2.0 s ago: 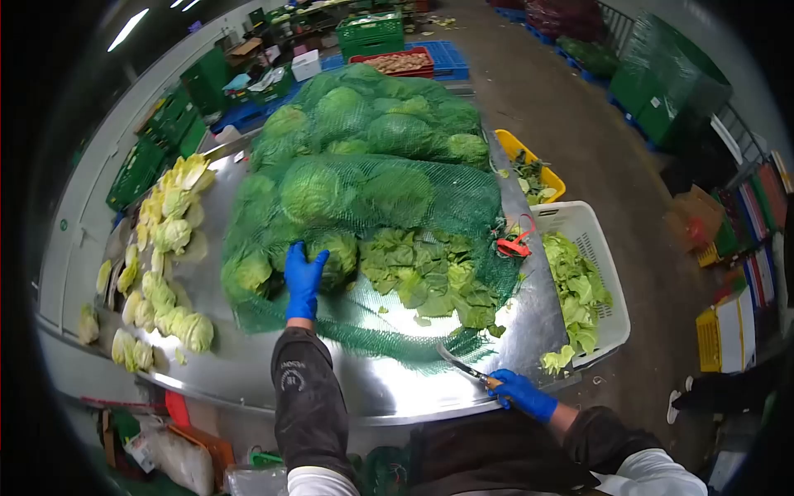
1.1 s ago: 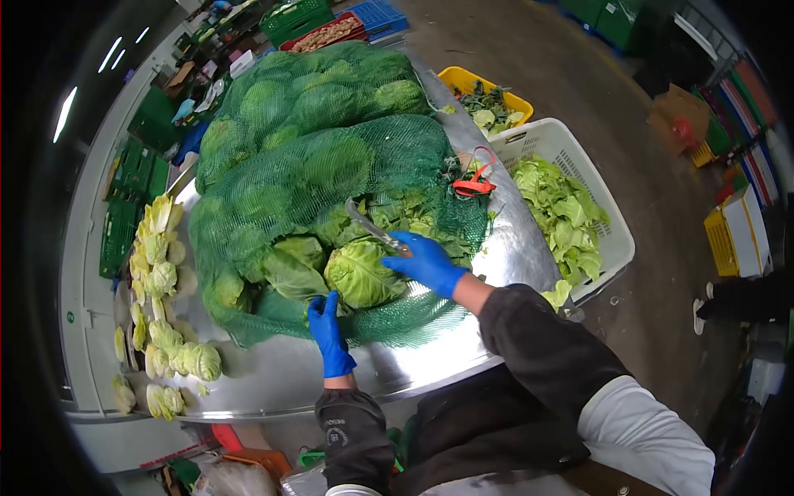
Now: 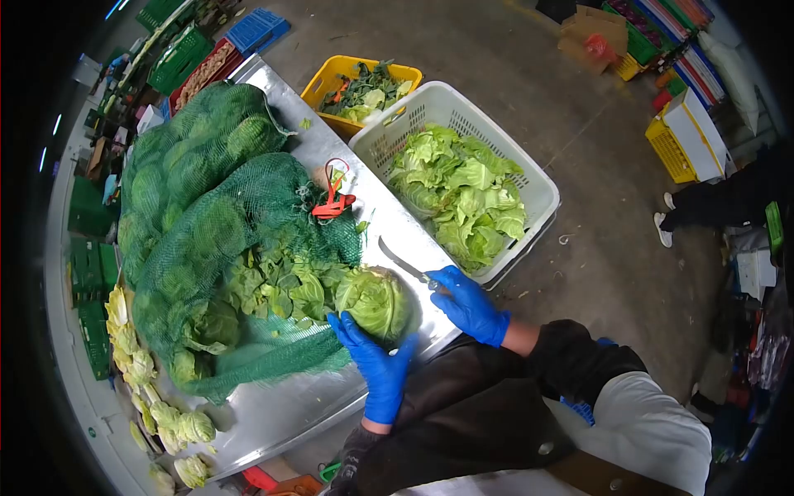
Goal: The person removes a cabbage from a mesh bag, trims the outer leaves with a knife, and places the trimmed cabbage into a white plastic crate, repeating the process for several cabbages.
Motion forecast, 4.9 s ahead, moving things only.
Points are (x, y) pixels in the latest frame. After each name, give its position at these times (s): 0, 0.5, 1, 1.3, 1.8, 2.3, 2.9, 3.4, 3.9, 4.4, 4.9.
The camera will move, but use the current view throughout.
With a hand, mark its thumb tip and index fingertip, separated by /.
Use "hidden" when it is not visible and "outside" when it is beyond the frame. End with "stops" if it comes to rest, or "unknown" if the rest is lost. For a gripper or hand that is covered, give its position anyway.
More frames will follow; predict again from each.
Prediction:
curved knife with wooden handle: (411, 269) (391, 276) (388, 269) (389, 263) (396, 275) (443, 256) (424, 236) (426, 260) (389, 266) (407, 272) (424, 261)
green cabbage: (375, 304) (355, 281) (353, 277) (352, 269) (363, 283) (406, 267) (392, 279) (401, 280) (400, 295) (395, 303) (397, 285)
left hand: (406, 334)/(343, 311) (370, 303)/(321, 274) (367, 295)/(318, 263) (360, 278)/(321, 253) (369, 298)/(332, 265) (409, 287)/(361, 265) (366, 301)/(355, 281) (424, 297)/(370, 275) (413, 324)/(359, 288) (410, 314)/(369, 302) (412, 311)/(357, 271)
right hand: (433, 295)/(430, 277) (403, 297)/(403, 287) (394, 285)/(405, 279) (393, 273)/(401, 269) (402, 293)/(396, 269) (452, 279)/(443, 243) (420, 245)/(421, 222) (430, 273)/(439, 268) (413, 282)/(413, 265) (408, 285)/(408, 272) (418, 284)/(419, 251)

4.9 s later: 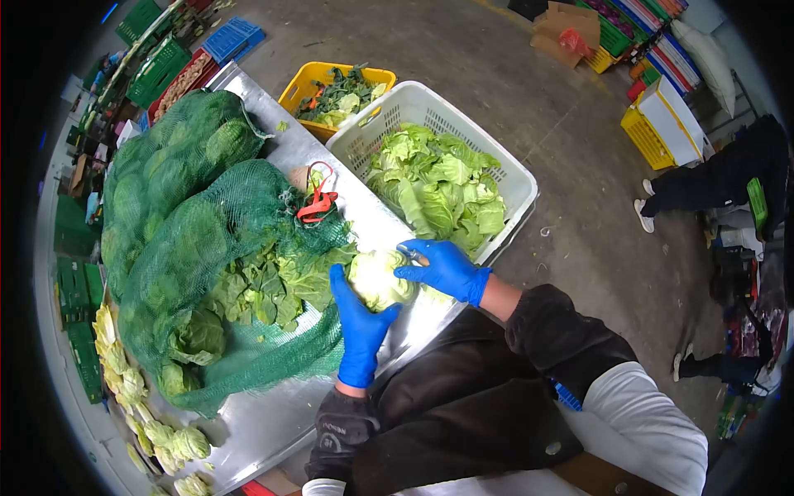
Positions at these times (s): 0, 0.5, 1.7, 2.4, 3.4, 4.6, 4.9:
curved knife with wooden handle: (404, 253) (381, 259) (386, 253) (384, 247) (393, 264) (389, 236) (398, 246)
green cabbage: (380, 279) (381, 266) (394, 282) (359, 289) (390, 274) (379, 276) (407, 300)
left hand: (396, 305)/(338, 268) (414, 284)/(356, 254) (418, 299)/(348, 263) (329, 292)/(353, 268) (418, 287)/(359, 266) (396, 305)/(344, 266) (414, 328)/(378, 275)
right hand: (400, 276)/(400, 243) (403, 269)/(402, 237) (395, 261)/(400, 253) (388, 290)/(368, 237) (418, 272)/(426, 238) (378, 263)/(381, 218) (397, 261)/(405, 252)

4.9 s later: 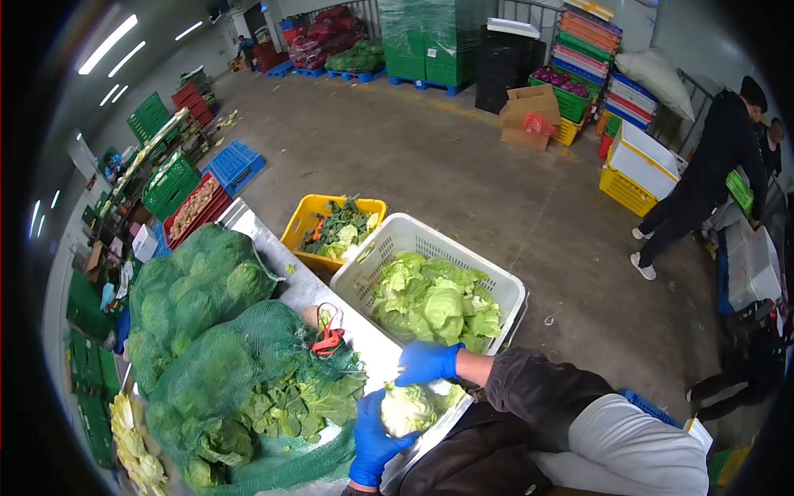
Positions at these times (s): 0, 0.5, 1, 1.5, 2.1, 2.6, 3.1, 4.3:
curved knife with wooden handle: (397, 370) (435, 306) (398, 349) (399, 350) (325, 417) (226, 413) hidden hidden
green cabbage: (408, 410) (357, 390) (346, 409) outside outside hidden hidden hidden
green cabbage: (225, 441) (225, 441) (225, 441) (225, 441) (225, 441) (228, 441) (251, 465) (376, 404)
left hand: (416, 431)/(382, 394) (336, 414)/(343, 388) (374, 409)/(350, 388) outside outside (206, 442)/(199, 435) (236, 494)/(238, 484) (368, 400)/(343, 380)
right hand: (397, 382)/(405, 373) (420, 311)/(421, 323) (398, 368)/(389, 375) (400, 342)/(397, 342) (324, 432)/(324, 429) (229, 429)/(234, 424) (261, 462)/(262, 453) (420, 378)/(428, 372)

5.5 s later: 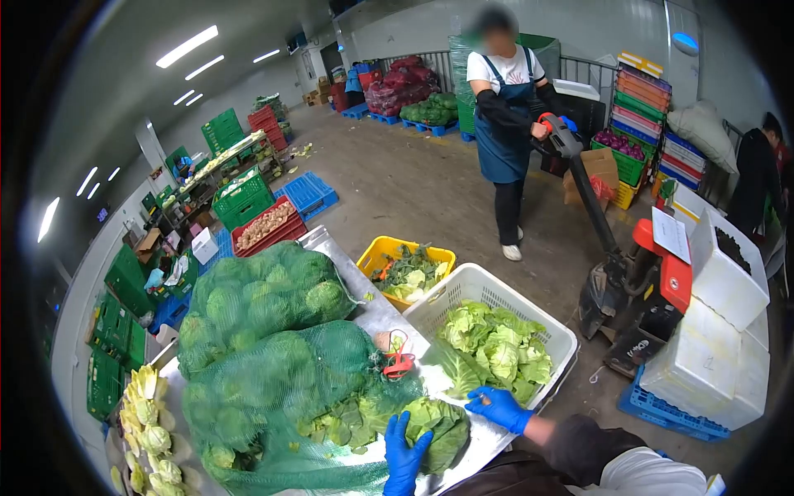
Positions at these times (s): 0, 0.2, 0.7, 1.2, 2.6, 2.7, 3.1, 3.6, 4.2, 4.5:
curved knife with wooden handle: (468, 396) (459, 408) (468, 425) hidden (492, 407) (494, 406) (481, 410) (484, 401) (486, 403) (474, 396)
green cabbage: (433, 433) (429, 435) (426, 447) (429, 443) (445, 413) (448, 414) (446, 412) stops
left hand: (432, 437)/(405, 416) (428, 440)/(403, 419) (416, 462)/(398, 450) (429, 459)/(403, 446) (449, 427)/(415, 400) (450, 428)/(421, 397) (450, 423)/(423, 392) (457, 411)/(426, 385) (465, 419)/(429, 389) (456, 409)/(407, 392)
right hand: (466, 408)/(471, 398) (453, 418)/(461, 414) (456, 430)/(466, 431) (458, 433)/(467, 438) (482, 416)/(486, 406) (486, 414)/(489, 404) (484, 419)/(486, 414) (482, 408)/(485, 407) (482, 412)/(480, 402) (483, 410)/(475, 380)

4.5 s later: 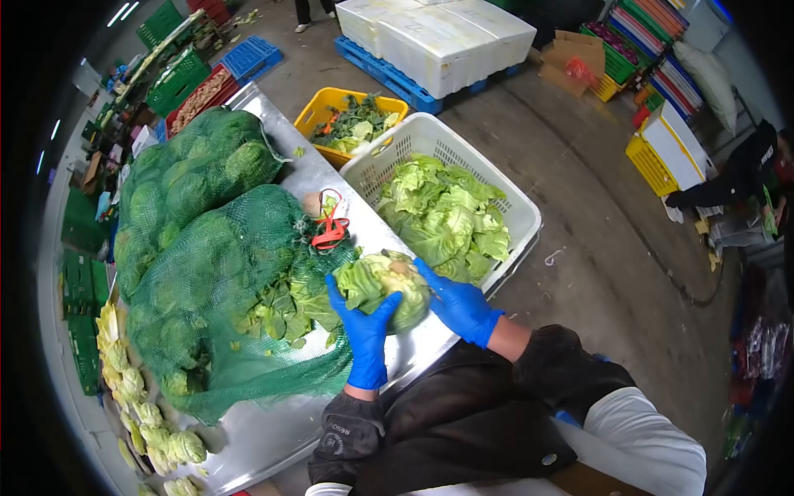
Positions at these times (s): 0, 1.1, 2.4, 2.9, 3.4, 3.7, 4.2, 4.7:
curved knife with wooden handle: (419, 280) (388, 261) (407, 265) (405, 253) (412, 252) (411, 266) (417, 278) (424, 256)
green cabbage: (387, 291) (370, 300) (378, 298) (389, 274) (394, 276) (384, 291) (384, 298) (391, 279)
left hand: (396, 298)/(337, 273) (384, 321)/(319, 302) (390, 326)/(332, 301) (411, 289)/(354, 274) (414, 287)/(355, 269) (409, 312)/(346, 289) (406, 325)/(337, 294) (420, 301)/(355, 269)
right hand: (431, 298)/(420, 259) (377, 271)/(376, 256) (391, 291)/(403, 262) (399, 271)/(406, 255) (402, 268)/(407, 256) (399, 290)/(407, 262) (399, 300)/(413, 271) (415, 275)/(430, 245)

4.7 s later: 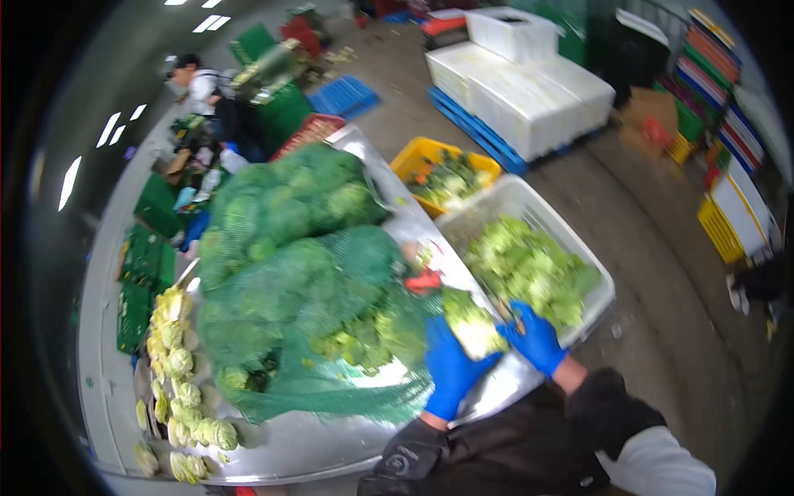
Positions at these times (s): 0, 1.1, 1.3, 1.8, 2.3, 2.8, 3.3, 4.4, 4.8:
curved knife with wooden handle: (509, 314) (491, 294) (530, 297) (451, 334) (483, 341) (495, 322) (504, 334) (474, 330) (522, 297)
green cabbage: (476, 330) (482, 327) (458, 359) (450, 359) (469, 360) (480, 373) (482, 359) (474, 334) (468, 356)
left hand: (499, 353)/(447, 317) (489, 353)/(443, 322) (465, 386)/(420, 349) (467, 374)/(414, 352) (487, 384)/(440, 345) (492, 397)/(454, 360) (469, 383)/(424, 355) (498, 353)/(445, 320) (480, 381)/(437, 344)
right hand: (498, 330)/(515, 305) (496, 310)/(509, 315) (523, 305)/(530, 298) (472, 350)/(475, 340) (475, 349)/(483, 336) (493, 330)/(496, 330) (489, 353)/(490, 320) (483, 340)/(492, 316) (516, 302)/(523, 304)

